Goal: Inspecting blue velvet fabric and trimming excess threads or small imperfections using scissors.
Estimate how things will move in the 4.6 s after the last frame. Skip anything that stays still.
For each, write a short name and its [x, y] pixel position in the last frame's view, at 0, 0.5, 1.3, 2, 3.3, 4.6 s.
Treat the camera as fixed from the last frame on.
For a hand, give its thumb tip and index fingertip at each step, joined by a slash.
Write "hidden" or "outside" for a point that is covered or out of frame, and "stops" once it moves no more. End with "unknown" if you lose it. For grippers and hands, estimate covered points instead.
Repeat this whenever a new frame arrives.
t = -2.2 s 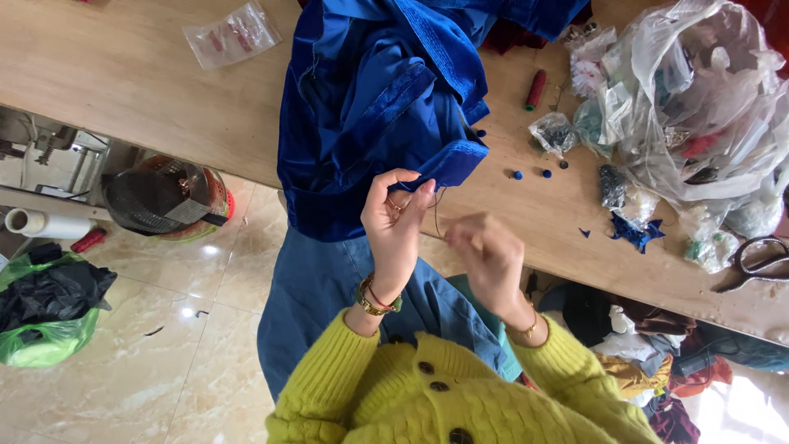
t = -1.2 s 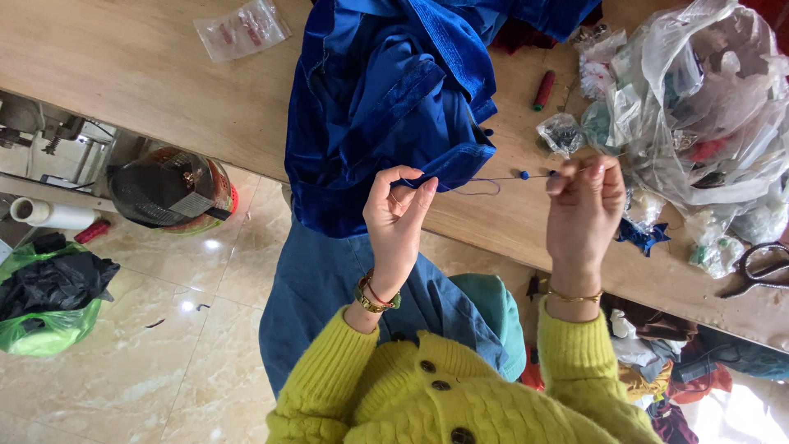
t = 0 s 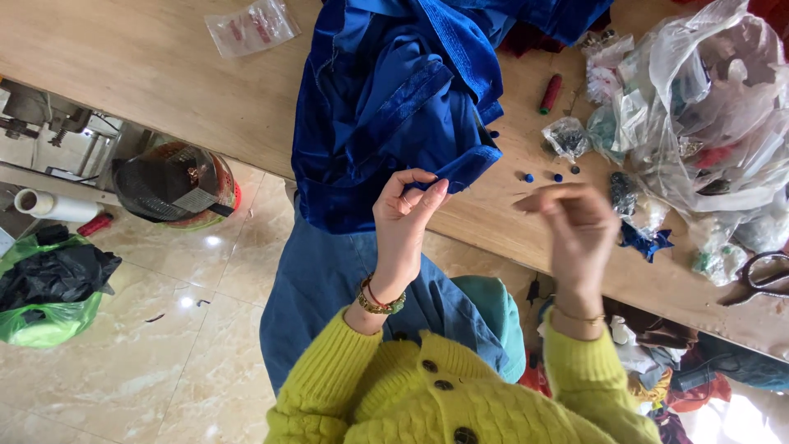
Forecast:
needle with dark thread: [518, 195] [460, 199] [462, 200] [466, 198] [462, 203] [557, 230]
left hand: [441, 184]/[432, 182] [443, 189]/[432, 184] [448, 190]/[438, 185] [458, 198]/[444, 193] [449, 192]/[434, 191] [463, 204]/[485, 191]
right hand: [536, 196]/[538, 198] [463, 206]/[462, 196] [467, 203]/[465, 192] [468, 202]/[480, 196] [467, 206]/[484, 191] outside

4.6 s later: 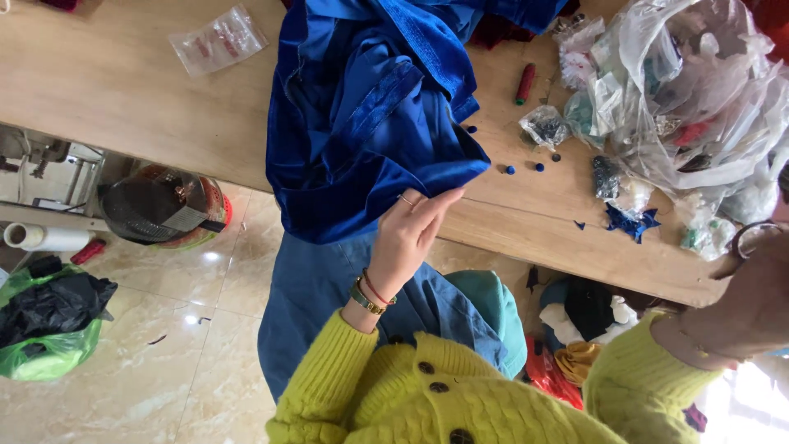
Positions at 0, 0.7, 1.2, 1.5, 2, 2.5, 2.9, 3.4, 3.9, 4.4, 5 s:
blue velvet garment: [370, 113] [390, 98] [389, 100] [383, 105] [376, 106] [376, 103] [381, 101] [380, 107] stops
large tailor's scissors: [757, 241] outside outside outside [525, 257] [517, 253] [526, 251] [581, 250] outside outside [788, 244]
needle with dark thread: [542, 220] [441, 208] [442, 210] [435, 198] [417, 200] [422, 201] [426, 200] [438, 184] [439, 197] [448, 206] [451, 200]
left hand: [441, 205]/[460, 190] [446, 195]/[442, 199] [444, 190]/[439, 197] [440, 186]/[437, 192] [420, 188]/[421, 193] [428, 190]/[425, 201] [435, 188]/[430, 197] [444, 180]/[439, 188] [447, 192]/[450, 190] [452, 197]/[454, 198] [453, 193]/[461, 190]
right hand: outside [763, 256]/outside outside outside [552, 297]/[494, 292] [541, 290]/[502, 302] [543, 288]/[509, 300] [582, 282]/[542, 289] outside [768, 239]/outside [713, 184]/[737, 169]

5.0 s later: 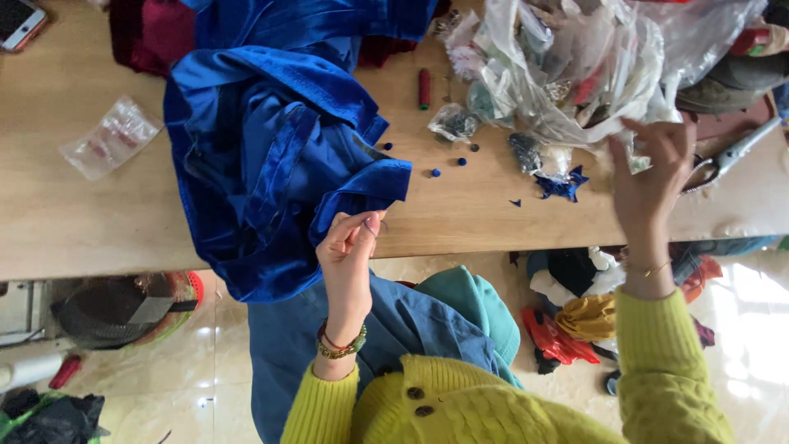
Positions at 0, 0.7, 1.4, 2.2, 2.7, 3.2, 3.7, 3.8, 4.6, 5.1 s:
needle with dark thread: [375, 227] [386, 233] [390, 241] [396, 238] [394, 238] [384, 234] [387, 234] [387, 234] [387, 236] [390, 240]
left hand: [374, 220]/[382, 214] [383, 226]/[382, 217] [393, 250]/[388, 242] [397, 248]/[395, 247] [387, 242]/[386, 240] [376, 238]/[378, 231] [378, 240]/[380, 232] [380, 240]/[381, 233] [379, 241]/[380, 233] [380, 243]/[382, 242]
right hand: [611, 134]/[624, 116] [388, 237]/[394, 220] [408, 233]/[409, 232] [397, 228]/[402, 237] [391, 233]/[402, 234] [384, 239]/[391, 226] [389, 231]/[393, 229] [389, 230]/[395, 231] [389, 232]/[400, 234] [392, 246]/[408, 243]

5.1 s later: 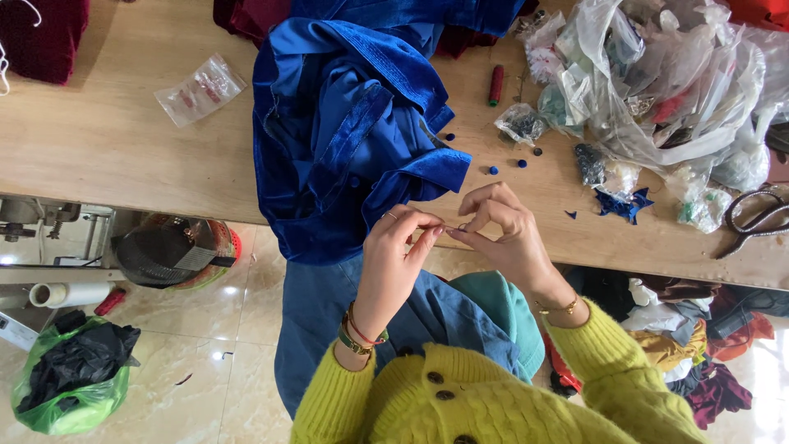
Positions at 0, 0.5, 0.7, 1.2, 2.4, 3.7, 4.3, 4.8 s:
large tailor's scissors: [762, 216] [762, 216] [762, 216] [762, 216] [762, 216] outside [665, 216] [486, 296]
needle with dark thread: [449, 227] [458, 219] [463, 220] [467, 234] [471, 228] [476, 250] [435, 212] [419, 211]
left hand: [439, 228]/[441, 227] [427, 222]/[426, 222] [427, 221]/[427, 220] [465, 239]/[467, 237] [470, 229]/[470, 229] [473, 251]/[475, 257] [427, 222]/[433, 208] [410, 221]/[416, 208]
right hand: [449, 233]/[466, 233] [487, 218]/[507, 219] [498, 218]/[520, 215] [470, 235]/[489, 230] [475, 236]/[470, 223] outside [683, 258]/[641, 213] [550, 317]/[481, 299]

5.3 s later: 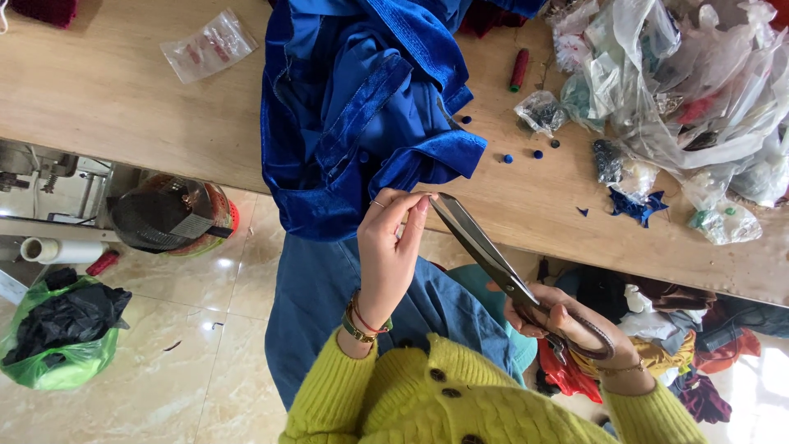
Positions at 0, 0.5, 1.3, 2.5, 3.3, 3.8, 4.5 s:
large tailor's scissors: [513, 281] [514, 282] [520, 280] [516, 262] [623, 227] outside outside
left hand: [423, 203]/[433, 194] [424, 203]/[433, 194] [428, 203]/[438, 198] [426, 207]/[434, 207] [443, 202]/[455, 203] [454, 221]/[463, 217] [473, 227]/[479, 227]
right hand: [559, 315]/[485, 292] [565, 311]/[487, 294] [557, 317]/[494, 288] [497, 308]/[518, 243] [592, 265]/[589, 257] outside [786, 208]/outside

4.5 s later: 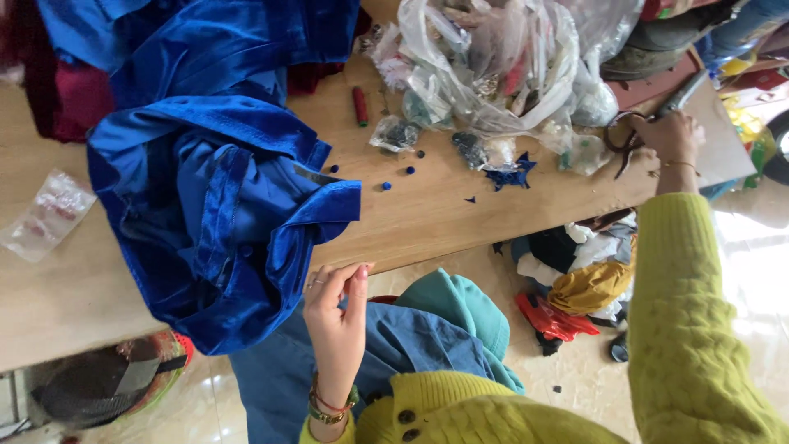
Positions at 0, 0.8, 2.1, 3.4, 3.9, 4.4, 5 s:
large tailor's scissors: [660, 115] [561, 191] stops
needle with dark thread: hidden [371, 282] hidden hidden [303, 252] [318, 266] [312, 268]
left hand: [363, 273]/[371, 267] [346, 276]/[355, 271] [311, 214]/[320, 234] [272, 252]/[279, 252] [284, 249]/[298, 254] [288, 249]/[302, 255] [292, 247]/[307, 256]
right hand: [626, 116]/[665, 124] [400, 285]/[382, 281] [458, 212]/[465, 221] [327, 224]/[324, 202] [311, 244]/[299, 245] [306, 241]/[296, 242] [300, 250]/[288, 236]

